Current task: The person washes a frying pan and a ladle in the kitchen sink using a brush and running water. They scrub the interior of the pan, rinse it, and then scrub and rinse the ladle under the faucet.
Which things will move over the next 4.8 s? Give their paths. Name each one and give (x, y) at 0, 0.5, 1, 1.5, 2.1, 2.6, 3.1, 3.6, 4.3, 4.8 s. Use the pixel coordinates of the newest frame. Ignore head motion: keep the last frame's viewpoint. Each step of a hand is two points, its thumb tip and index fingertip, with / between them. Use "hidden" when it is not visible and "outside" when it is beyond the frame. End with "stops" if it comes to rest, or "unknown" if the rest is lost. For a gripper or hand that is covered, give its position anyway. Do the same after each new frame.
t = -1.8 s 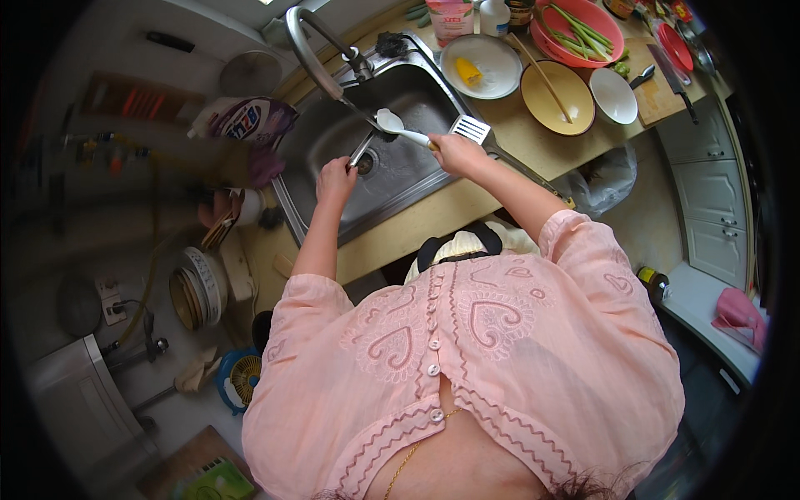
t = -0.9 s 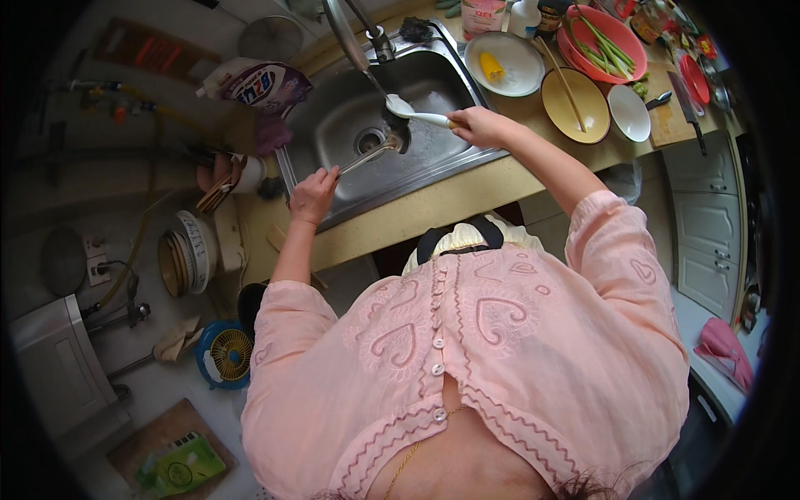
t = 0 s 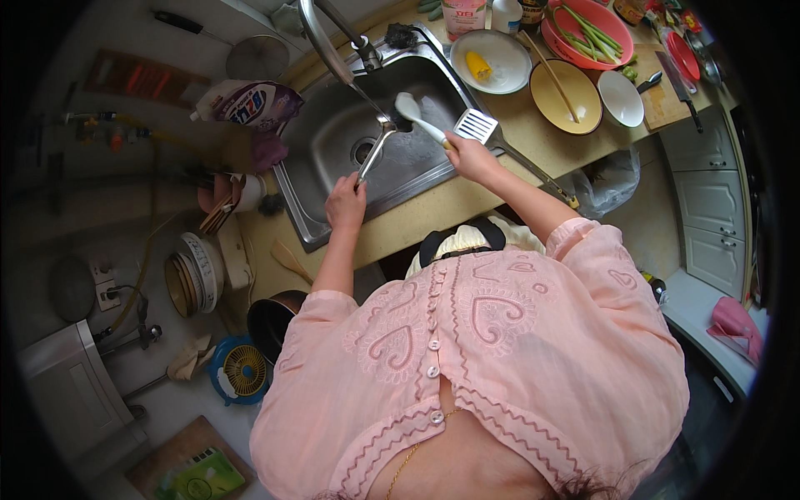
metal ladle: (378, 145) (385, 131) (385, 108) (384, 110) (380, 120) (383, 143) (370, 166) (357, 160) (375, 155) (391, 161)
left hand: (362, 182)/(357, 175) (377, 149)/(370, 138) (380, 118)/(373, 104) (372, 119)/(369, 98) (368, 128)/(360, 110) (359, 170)/(357, 159) (341, 191)/(342, 180) (332, 198)/(330, 185) (372, 174)/(380, 178) (380, 173)/(398, 172)
right hand: (447, 150)/(442, 132) (451, 162)/(444, 147) (450, 143)/(450, 123) (448, 142)/(447, 125) (446, 140)/(442, 119) (451, 141)/(446, 129) (446, 131)/(442, 125) (451, 125)/(450, 129) (443, 152)/(443, 137) (449, 155)/(439, 138)

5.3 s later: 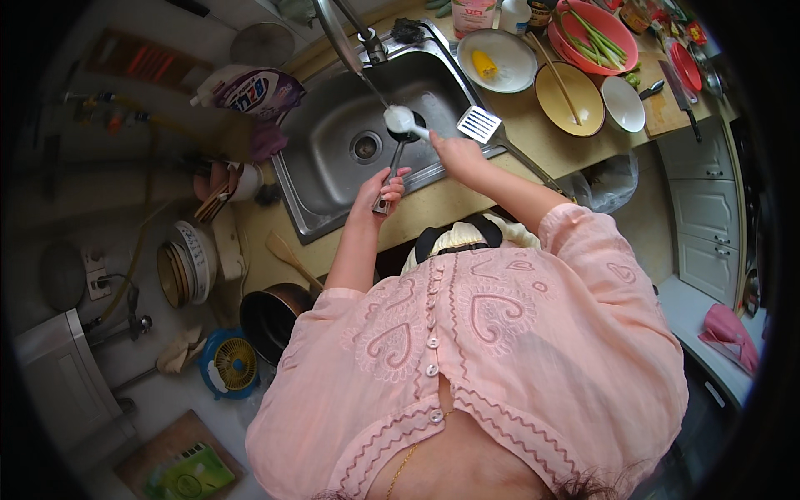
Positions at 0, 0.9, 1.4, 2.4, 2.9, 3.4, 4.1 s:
metal ladle: (398, 156) (397, 135) (397, 105) (383, 115) (394, 143) (386, 146) (393, 139)
white dish brush: (420, 131) (429, 129) (450, 119) (427, 119) (430, 119) (430, 133) (436, 118)
left hand: (387, 168)/(405, 170) (369, 124)/(403, 149) (393, 101)/(401, 110) (373, 100)/(384, 123) (381, 150)/(394, 160) (378, 152)/(388, 162) (384, 144)/(398, 153)
right hand: (446, 152)/(438, 135) (447, 151)/(439, 132) (468, 151)/(466, 133) (443, 142)/(437, 123) (452, 142)/(447, 128) (448, 151)/(445, 141) (453, 138)/(450, 127)

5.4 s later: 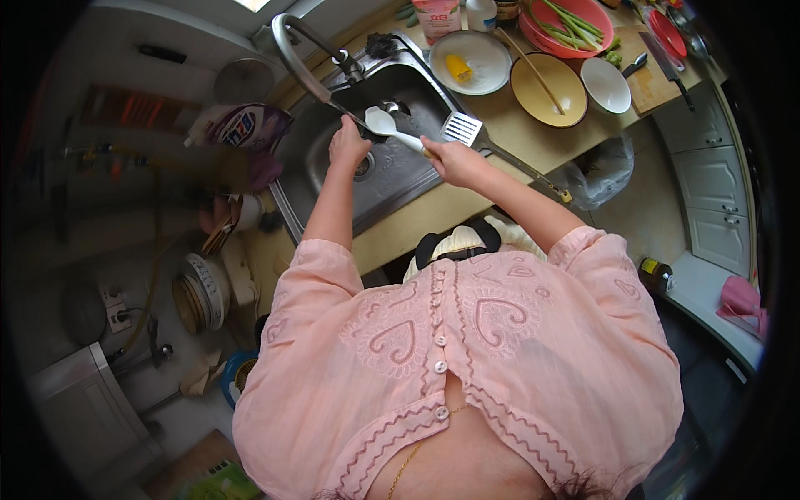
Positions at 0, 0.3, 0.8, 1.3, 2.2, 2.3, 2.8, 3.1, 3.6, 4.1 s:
metal ladle: (374, 126) (376, 114) (366, 120) (374, 146) (357, 182) (348, 172) (357, 151) (371, 165) (387, 168) (382, 164)
white dish brush: (405, 137) (417, 125) (402, 127) (424, 127) (414, 127) (420, 130) (413, 149) (421, 132) (416, 143) (410, 132)
left hand: (365, 142)/(350, 123) (364, 126)/(360, 106) (360, 137)/(351, 117) (360, 170)/(354, 164) (336, 207)/(333, 197) (333, 207)/(328, 196) (355, 184)/(348, 178) (370, 178)/(377, 180) (379, 177)/(395, 174) (375, 173)/(391, 174)
right hand: (435, 158)/(426, 136) (439, 151)/(432, 129) (433, 149)/(425, 127) (444, 148)/(436, 136) (437, 130)/(434, 131) (445, 133)/(442, 137) (430, 162)/(427, 156) (437, 155)/(435, 139) (435, 158)/(431, 144) (433, 151)/(425, 139)

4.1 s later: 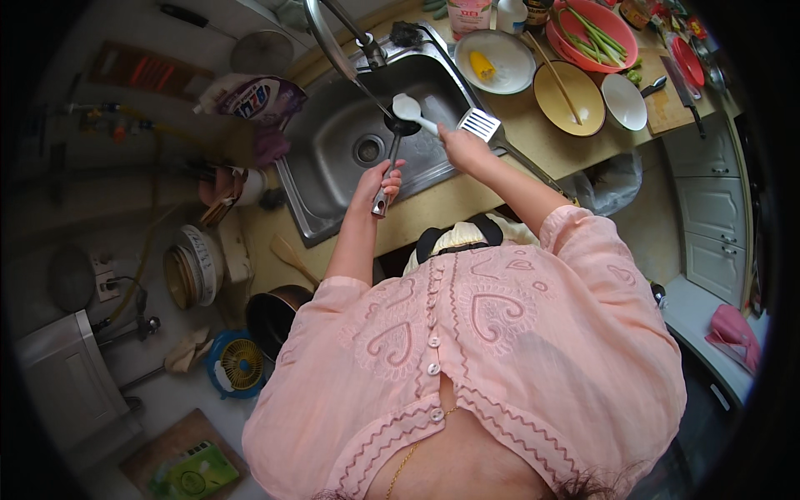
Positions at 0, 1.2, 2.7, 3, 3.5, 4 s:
metal ladle: (394, 152) (381, 142) (383, 159) (385, 153) (395, 157) (394, 161)
white dish brush: (426, 124) (437, 144) (457, 146) (457, 144) (434, 138) (418, 136)
left hand: (386, 161)/(401, 163) (381, 160)/(384, 165) (366, 186)/(361, 175) (381, 166)/(386, 169) (388, 167)/(401, 166) (390, 167)/(404, 167)
right hand: (447, 145)/(440, 132) (454, 162)/(448, 150) (475, 172)/(475, 154) (474, 171)/(475, 154) (454, 155)/(448, 142) (448, 152)/(439, 135)

